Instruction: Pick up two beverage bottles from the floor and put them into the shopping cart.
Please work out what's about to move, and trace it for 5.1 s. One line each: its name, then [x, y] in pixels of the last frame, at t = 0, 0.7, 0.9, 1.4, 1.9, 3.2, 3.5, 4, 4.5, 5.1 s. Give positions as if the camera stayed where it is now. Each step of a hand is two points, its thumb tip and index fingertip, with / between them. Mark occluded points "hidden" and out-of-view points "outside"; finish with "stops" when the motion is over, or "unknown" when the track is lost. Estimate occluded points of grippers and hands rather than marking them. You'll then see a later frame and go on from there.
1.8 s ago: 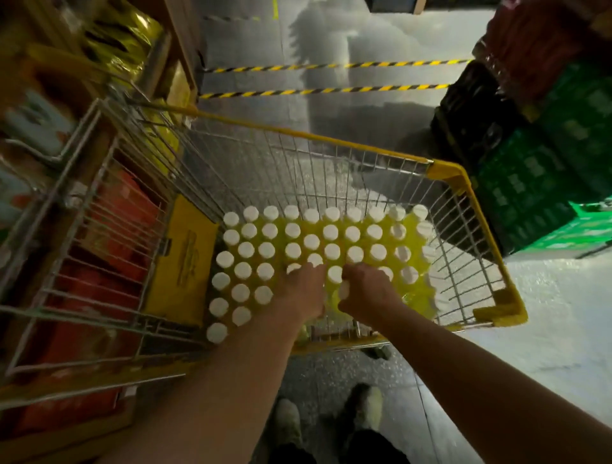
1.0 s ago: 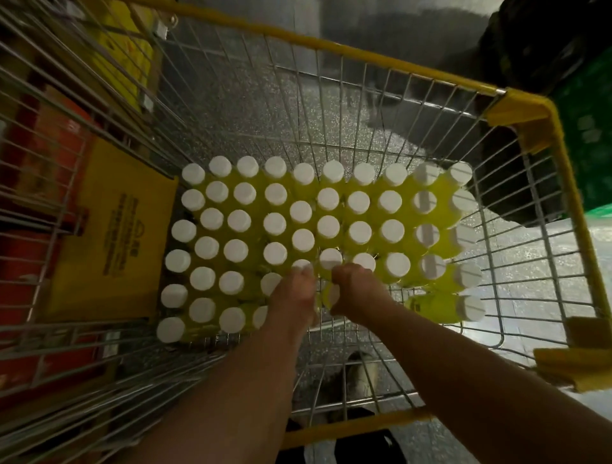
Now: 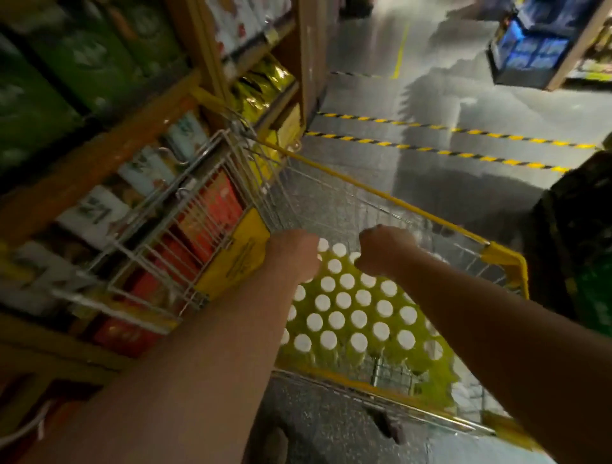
right hand: [359, 254]/[364, 245] outside unknown

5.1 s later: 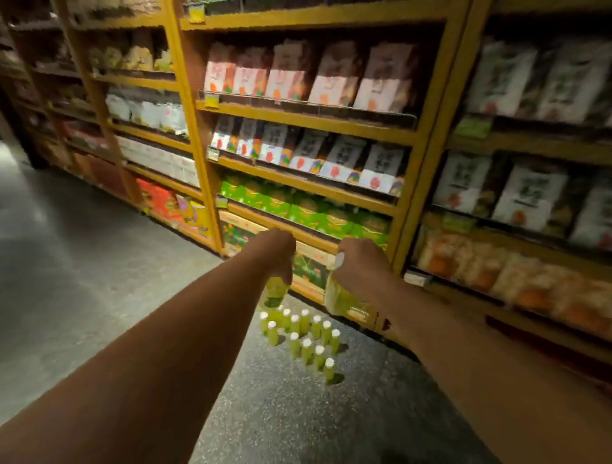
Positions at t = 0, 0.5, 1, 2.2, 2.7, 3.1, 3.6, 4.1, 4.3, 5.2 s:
yellow drink bottle with white cap: [276, 286] [610, 358] outside hidden outside outside hidden hidden hidden hidden
yellow drink bottle with white cap: [338, 290] outside hidden hidden hidden hidden hidden hidden hidden hidden
left hand: [293, 282]/[285, 261] outside outside unknown
right hand: [338, 268]/[340, 260] outside unknown

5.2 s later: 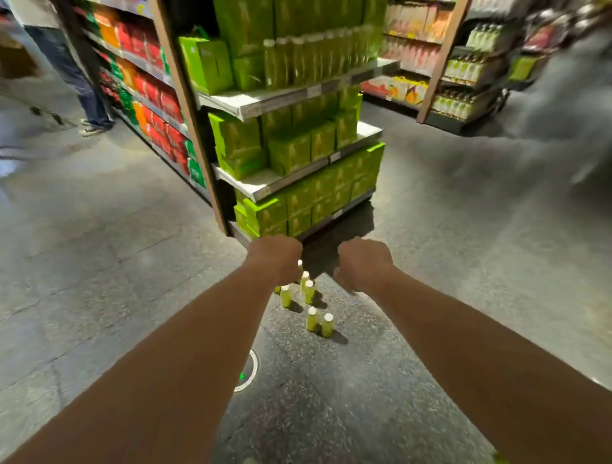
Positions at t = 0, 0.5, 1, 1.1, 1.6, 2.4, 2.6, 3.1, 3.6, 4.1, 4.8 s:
yellow drink bottle with white cap: [305, 280] hidden hidden hidden [309, 277] [339, 193] [354, 153] [441, 149] outside hidden hidden
yellow drink bottle with white cap: [310, 293] [310, 293] [310, 293] [310, 293] [308, 290] [353, 200] [379, 160] [473, 170] outside hidden hidden
left hand: [299, 264]/[296, 256] [334, 227]/[332, 227] [322, 233]/[321, 233] [317, 239]/[317, 239] [302, 277]/[309, 273] [342, 188]/[348, 185] [362, 148]/[370, 142] [448, 139]/[467, 135] outside unknown
right hand: [337, 263]/[343, 259] [363, 232]/[367, 232] [345, 240]/[347, 242] [339, 246]/[341, 247] [312, 280]/[313, 280] [352, 190]/[357, 184] [375, 146]/[382, 139] [484, 132]/[502, 130] outside unknown

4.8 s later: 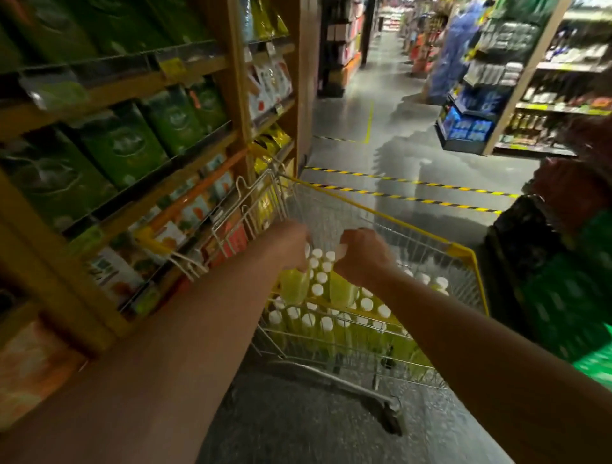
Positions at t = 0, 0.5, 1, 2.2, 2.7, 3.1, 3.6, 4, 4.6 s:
yellow drink bottle with white cap: [295, 281] [344, 271] [358, 296] [351, 328] [347, 327] [346, 312] hidden hidden hidden
yellow drink bottle with white cap: [342, 283] [364, 281] [374, 310] [370, 328] [368, 326] [370, 326] [370, 326] hidden hidden
left hand: [307, 268]/[307, 240] [353, 279]/[356, 274] [368, 315]/[365, 302] [356, 339]/[350, 327] [347, 334]/[344, 325] [347, 254]/[344, 253] [314, 208]/[309, 210] [192, 283]/[172, 291] unknown
right hand: [342, 262]/[340, 247] [370, 275]/[375, 268] [368, 315]/[374, 305] [370, 343]/[369, 330] [371, 341]/[370, 330] [371, 258]/[374, 254] [329, 206]/[329, 203] [224, 260]/[220, 251] unknown

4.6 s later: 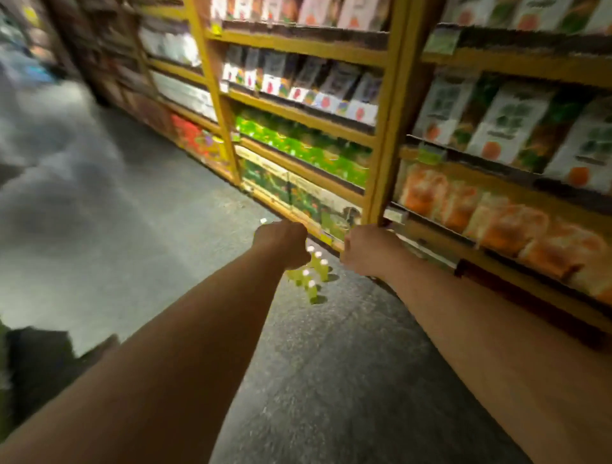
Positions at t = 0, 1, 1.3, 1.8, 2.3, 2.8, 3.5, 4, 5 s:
yellow drink bottle with white cap: hidden [151, 423] [151, 423] [154, 422] [27, 368] outside hidden hidden outside
yellow drink bottle with white cap: hidden [167, 406] [167, 406] [164, 410] [52, 347] outside hidden hidden hidden
left hand: [308, 252]/[303, 241] [83, 380]/[80, 380] [135, 416]/[127, 411] [151, 430]/[151, 423] [40, 370]/[24, 367] outside unknown
right hand: [342, 252]/[351, 254] [115, 358]/[120, 356] [150, 392]/[147, 389] [169, 403]/[162, 403] [48, 344]/[41, 341] outside unknown

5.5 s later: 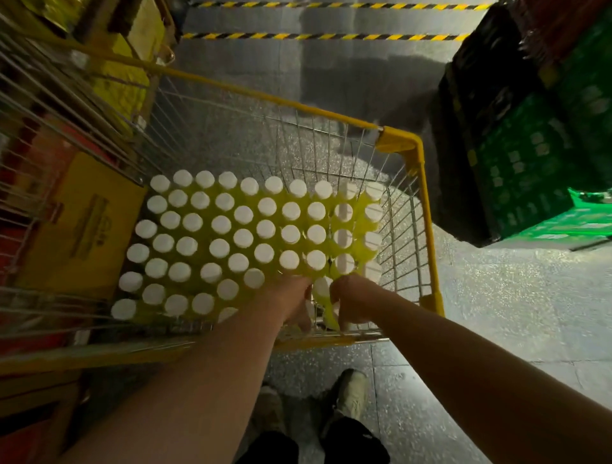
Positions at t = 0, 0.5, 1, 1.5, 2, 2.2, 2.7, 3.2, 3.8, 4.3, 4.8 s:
left hand: [312, 331]/[310, 297] [292, 313]/[301, 295] [286, 295]/[282, 287] [198, 205]/[193, 185] unknown
right hand: [339, 325]/[337, 301] [334, 326]/[331, 304] [331, 296]/[334, 275] [271, 172]/[272, 153] unknown

